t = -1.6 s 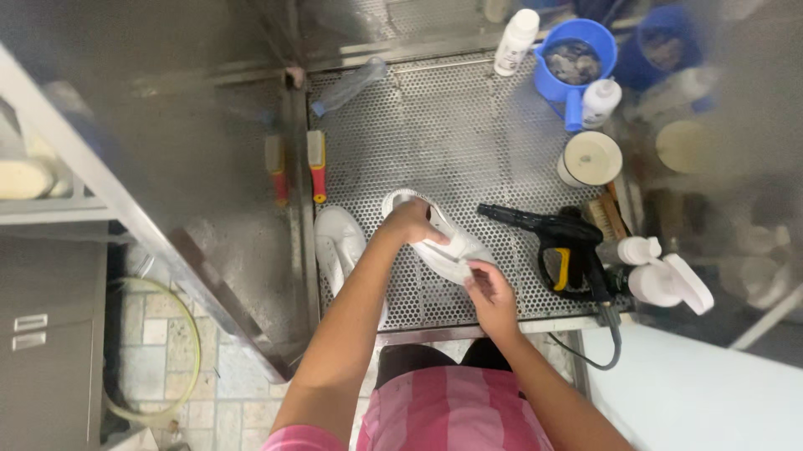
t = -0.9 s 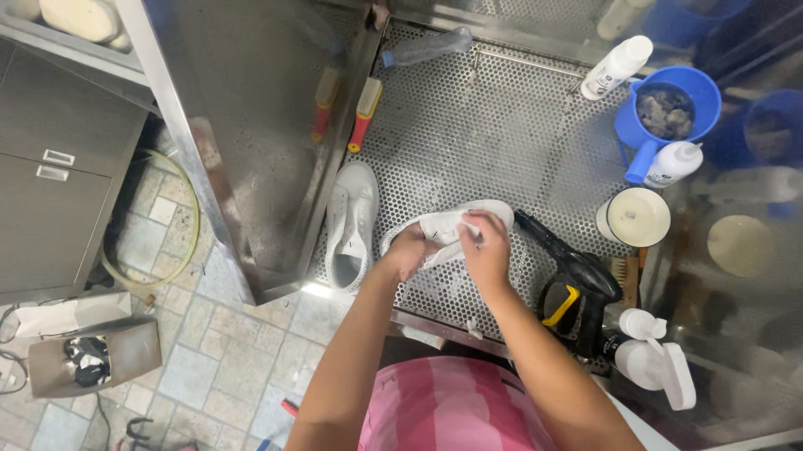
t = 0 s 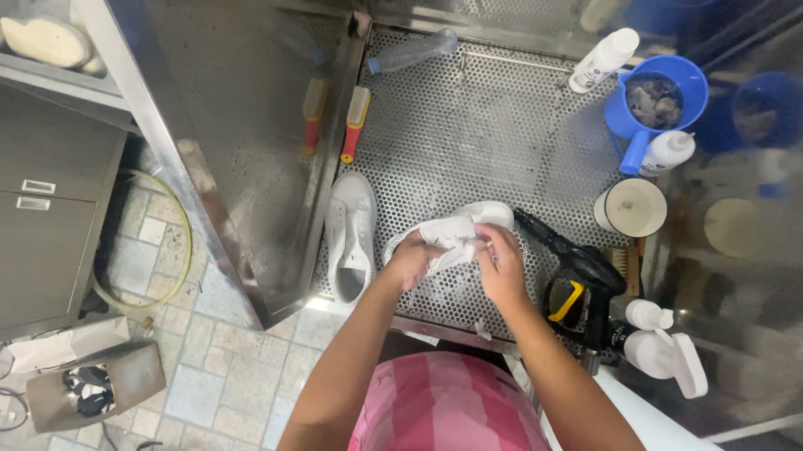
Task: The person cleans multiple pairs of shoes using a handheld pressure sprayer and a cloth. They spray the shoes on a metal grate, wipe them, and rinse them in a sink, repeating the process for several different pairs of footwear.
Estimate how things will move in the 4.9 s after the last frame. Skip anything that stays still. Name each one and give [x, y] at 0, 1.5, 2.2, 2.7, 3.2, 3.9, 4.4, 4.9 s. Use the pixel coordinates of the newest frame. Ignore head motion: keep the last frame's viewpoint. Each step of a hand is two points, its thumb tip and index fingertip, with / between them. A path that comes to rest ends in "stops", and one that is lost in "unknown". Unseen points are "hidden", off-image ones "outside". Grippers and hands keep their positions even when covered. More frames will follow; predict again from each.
white sneaker: [452, 238] [452, 241] [482, 219] [502, 155] [479, 92] [490, 161] [470, 217] [468, 223]
small white sponge: [481, 247] [495, 235] [552, 261] stops
left hand: [444, 253]/[449, 232] [445, 240]/[452, 233] [480, 197]/[480, 172] [497, 148]/[484, 78] [478, 97]/[411, 29] [463, 170]/[434, 133] [467, 174]/[412, 170] [462, 188]/[418, 168]
right hand: [479, 245]/[478, 229] [484, 236]/[487, 225] [567, 308]/[615, 287] [565, 315]/[608, 294] [550, 323]/[592, 303] [540, 214]/[571, 168] [506, 262]/[510, 242] [498, 232]/[498, 228]

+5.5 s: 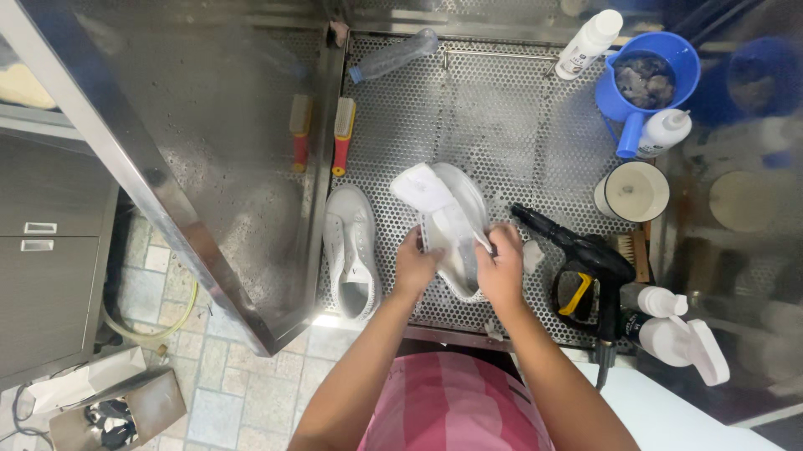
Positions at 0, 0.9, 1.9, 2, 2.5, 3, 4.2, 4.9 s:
white sneaker: [452, 228] [458, 206] [426, 248] [415, 273] [236, 405] [46, 291] outside outside
left hand: [443, 245]/[432, 227] [437, 218]/[447, 209] [400, 263]/[395, 248] [384, 315]/[376, 283] outside/[196, 413] [41, 352]/[86, 319] outside outside
right hand: [475, 241]/[480, 235] [459, 249]/[483, 230] [460, 302]/[465, 245] [446, 334]/[447, 271] [289, 403]/[276, 356] [111, 314]/[104, 270] [146, 210]/[170, 197] [141, 201]/[165, 195]

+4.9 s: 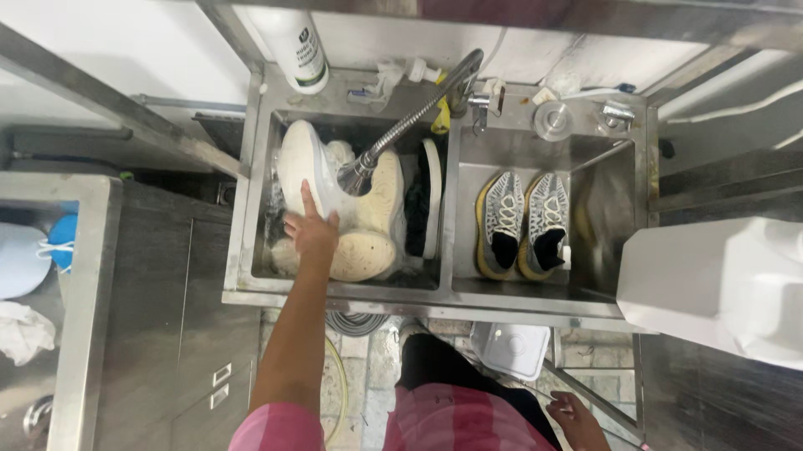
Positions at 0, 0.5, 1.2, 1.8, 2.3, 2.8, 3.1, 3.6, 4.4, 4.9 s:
left hand: [337, 215]/[302, 182] [321, 198]/[288, 180] [311, 198]/[281, 187] [330, 192]/[321, 177] [479, 300]/[478, 296] outside outside outside outside [444, 178]/[440, 165]
right hand: [541, 407]/[547, 392] [538, 422]/[543, 409] [543, 425]/[547, 414] outside/[576, 450] outside outside outside outside outside outside/[636, 433]

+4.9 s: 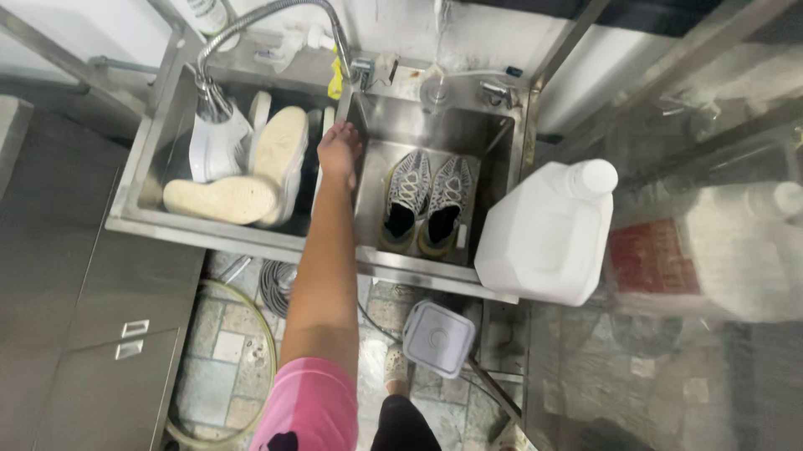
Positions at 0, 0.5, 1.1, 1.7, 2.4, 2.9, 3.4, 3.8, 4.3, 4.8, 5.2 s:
white sneaker: outside outside outside outside [597, 370] [646, 379] [623, 320] [624, 325] [667, 335] [667, 327] [676, 336]
left hand: [349, 133]/[349, 124] [400, 95]/[401, 87] [428, 227]/[432, 222] outside [614, 428]/[591, 417] [629, 400]/[621, 373] [598, 335]/[581, 322] [604, 338]/[583, 325] [658, 356]/[645, 342] [648, 342]/[638, 333] [651, 346]/[633, 332]
right hand: [486, 423]/[503, 406] [451, 385]/[466, 380] [476, 414]/[487, 407] outside outside outside outside outside outside outside outside

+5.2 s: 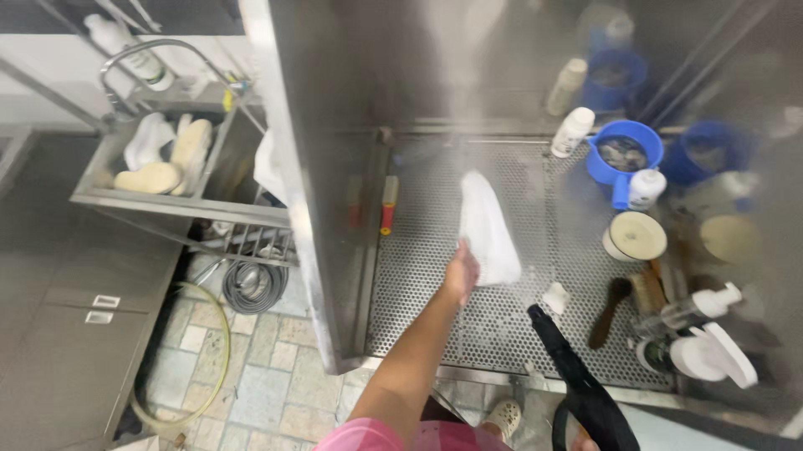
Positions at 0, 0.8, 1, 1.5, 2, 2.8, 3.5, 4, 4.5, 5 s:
white sneaker: [487, 229] [484, 231] [478, 232] [475, 255] [474, 252] [464, 277] [468, 281] [466, 279] [466, 280] [456, 271]
black spray gun with yellow trigger: [585, 396] [584, 415] [589, 406] [593, 375] [539, 315] [535, 302] [531, 303] [525, 303] [529, 303] [578, 325]
left hand: [458, 240]/[469, 242] [460, 238]/[474, 243] [484, 255]/[472, 238] [485, 272]/[489, 255] [471, 221]/[463, 186] [472, 313]/[479, 265] [477, 313]/[485, 268] [477, 312]/[482, 266] [477, 311]/[483, 266] [481, 291]/[470, 246]
right hand: [561, 398]/[555, 389] [566, 372]/[558, 352] [574, 421]/[570, 401] [559, 413]/[556, 411] [506, 357]/[509, 368] [528, 354]/[530, 360] [528, 348]/[537, 356] [527, 349]/[535, 358] [526, 347]/[534, 355] [560, 385]/[563, 379]

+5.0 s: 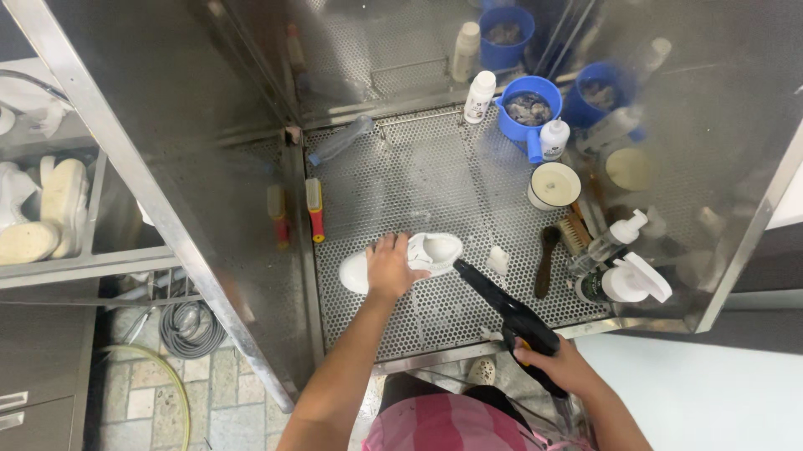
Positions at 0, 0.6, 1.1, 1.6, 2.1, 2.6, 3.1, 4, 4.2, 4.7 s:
white sneaker: [401, 262] [400, 193] [427, 226] [417, 226] [412, 222] [410, 213] [406, 227] [404, 222] [411, 245] [418, 265]
black spray gun with yellow trigger: [524, 326] [540, 340] [547, 345] [567, 329] [555, 335] [569, 329] [561, 326] [553, 330] [556, 335] [525, 323]
left hand: [429, 277]/[411, 235] [397, 220]/[422, 191] [440, 222]/[395, 203] [424, 222]/[395, 214] [423, 222]/[387, 211] [430, 252]/[380, 210] [410, 245]/[401, 227] [402, 267]/[387, 209] [391, 286]/[395, 225] [447, 272]/[436, 257]
right hand: [517, 352]/[519, 345] [532, 363]/[538, 365] [538, 373]/[537, 369] [565, 353]/[568, 367] [552, 358]/[559, 371] [563, 358]/[563, 366] [559, 353]/[562, 363] [543, 355]/[540, 352] [548, 361]/[543, 360] [519, 349]/[525, 354]

